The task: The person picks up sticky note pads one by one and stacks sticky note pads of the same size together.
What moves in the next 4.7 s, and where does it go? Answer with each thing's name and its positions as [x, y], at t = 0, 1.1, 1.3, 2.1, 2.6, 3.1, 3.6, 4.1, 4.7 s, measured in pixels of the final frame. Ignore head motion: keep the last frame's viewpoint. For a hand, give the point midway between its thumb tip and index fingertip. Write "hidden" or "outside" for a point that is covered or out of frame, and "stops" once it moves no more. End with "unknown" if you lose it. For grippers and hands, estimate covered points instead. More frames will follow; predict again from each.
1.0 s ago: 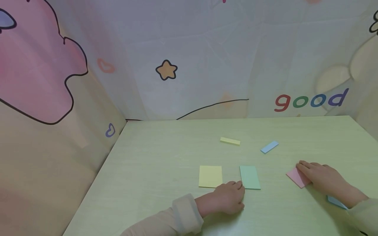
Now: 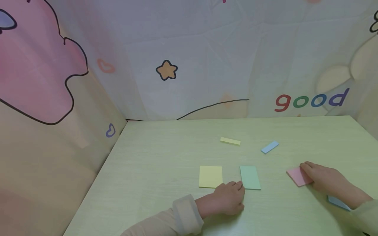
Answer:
pink sticky note pad: [302, 175] [294, 174] [291, 173] [280, 173] [273, 173] [268, 175] [264, 177] [261, 177] [259, 177]
right hand: [300, 172] [289, 168] [286, 167] [276, 167] [269, 166] [264, 167] [260, 168] [258, 168] [255, 167]

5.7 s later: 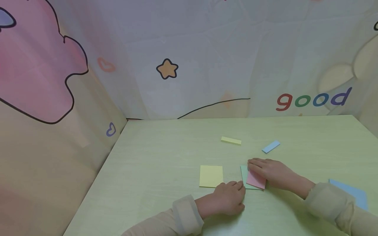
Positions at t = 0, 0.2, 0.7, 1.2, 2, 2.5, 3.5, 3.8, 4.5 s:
left hand: [243, 191] [243, 192] [243, 192] [243, 192] [244, 172] stops

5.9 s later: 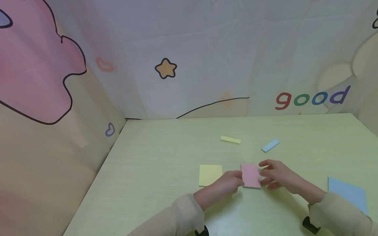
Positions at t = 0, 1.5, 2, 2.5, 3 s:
left hand: [243, 174] [241, 178] [241, 180] [243, 183] [243, 184]
right hand: [256, 166] [267, 170] [278, 174] [286, 174] [296, 171]

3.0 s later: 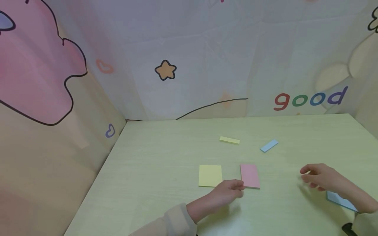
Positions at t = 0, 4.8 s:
large blue square sticky note pad: [345, 194] [323, 194]
right hand: [295, 171] [311, 180]

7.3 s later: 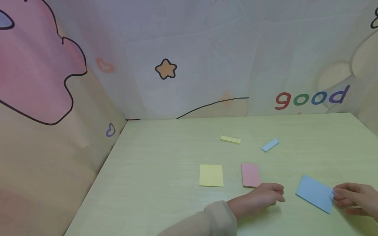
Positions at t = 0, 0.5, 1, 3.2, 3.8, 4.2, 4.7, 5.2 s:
large blue square sticky note pad: hidden hidden [313, 192] [299, 187] [295, 185] [294, 183] stops
left hand: [281, 190] [287, 189] [289, 188] unknown

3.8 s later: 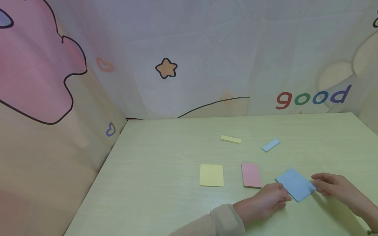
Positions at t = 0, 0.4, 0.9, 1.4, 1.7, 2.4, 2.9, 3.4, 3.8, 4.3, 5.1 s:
left hand: [282, 189] [282, 187] [280, 185] [280, 183] [278, 182] [280, 185] [280, 187] [279, 187] [280, 187] [278, 184] [257, 178]
right hand: [306, 175] [305, 177] [305, 179] [304, 180] [304, 181] [302, 179] [295, 179] [292, 180] stops

